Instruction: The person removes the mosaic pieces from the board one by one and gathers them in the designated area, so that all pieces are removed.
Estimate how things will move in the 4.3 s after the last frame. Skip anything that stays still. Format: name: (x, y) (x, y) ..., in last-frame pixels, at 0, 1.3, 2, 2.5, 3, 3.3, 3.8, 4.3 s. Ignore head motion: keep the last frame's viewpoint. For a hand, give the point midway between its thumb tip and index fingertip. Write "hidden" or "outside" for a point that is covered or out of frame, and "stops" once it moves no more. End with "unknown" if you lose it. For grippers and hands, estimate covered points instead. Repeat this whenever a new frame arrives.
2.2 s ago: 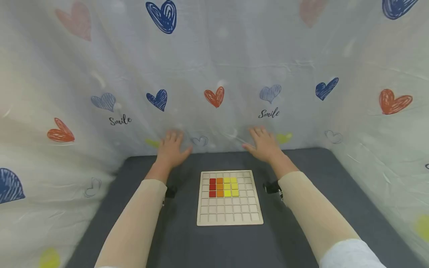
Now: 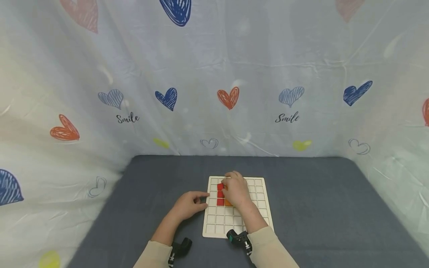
red square tile: (221, 187) (258, 170) (275, 180) (271, 188) stops
right hand: (221, 186) (259, 170) (277, 182) (273, 188) (274, 178) (267, 170) (235, 177) (227, 188)

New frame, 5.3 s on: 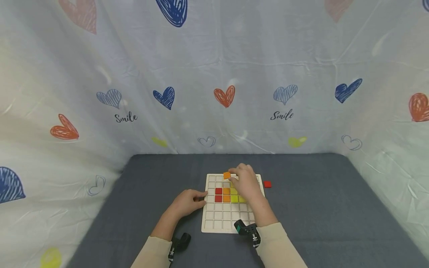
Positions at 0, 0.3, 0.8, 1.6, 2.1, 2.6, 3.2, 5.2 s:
orange square tile: (227, 176) (234, 168) (254, 162) (282, 177) (275, 183) stops
yellow square tile: (233, 185) (233, 185) (233, 185) (233, 185) (233, 185) (233, 185) (233, 185) (236, 175)
right hand: (227, 176) (234, 169) (256, 163) (284, 177) (278, 183) (278, 178) (261, 168) (237, 176)

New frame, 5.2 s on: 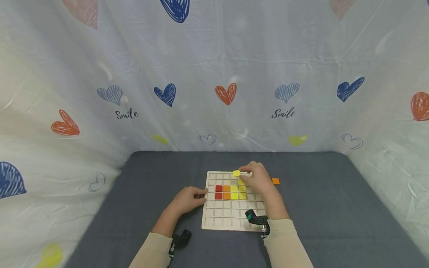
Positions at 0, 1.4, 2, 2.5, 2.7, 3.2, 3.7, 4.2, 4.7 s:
yellow square tile: (237, 173) (282, 170) (284, 181) stops
right hand: (237, 174) (284, 172) (287, 183) (282, 175) (276, 172) (258, 171) (243, 177) (241, 181) (242, 181)

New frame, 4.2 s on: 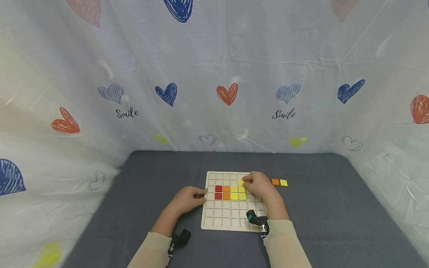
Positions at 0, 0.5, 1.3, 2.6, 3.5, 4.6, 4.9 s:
yellow square tile: (241, 182) (241, 182) (253, 171) (294, 180) stops
right hand: (241, 181) (242, 181) (254, 171) (298, 181) (297, 175) (231, 174) (220, 189)

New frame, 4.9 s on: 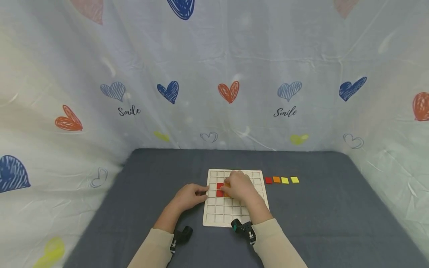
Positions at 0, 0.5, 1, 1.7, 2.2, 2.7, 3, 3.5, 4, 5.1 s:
red square tile: (220, 186) (220, 186) (219, 185) (230, 171) (258, 166) (275, 188) (269, 190) stops
right hand: (222, 187) (220, 187) (220, 185) (231, 173) (260, 167) (276, 188) (271, 190) (273, 182) (263, 170) (226, 187)

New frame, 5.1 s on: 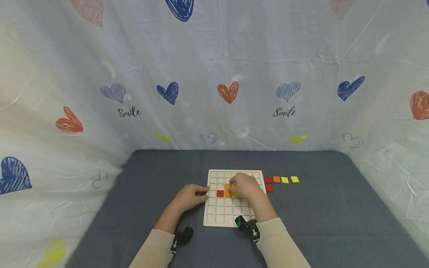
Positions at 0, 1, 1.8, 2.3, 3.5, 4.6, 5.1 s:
orange square tile: (228, 187) (228, 187) (239, 173) (264, 170) (278, 188) stops
right hand: (226, 187) (226, 187) (238, 173) (264, 170) (277, 183) (238, 183) (235, 186)

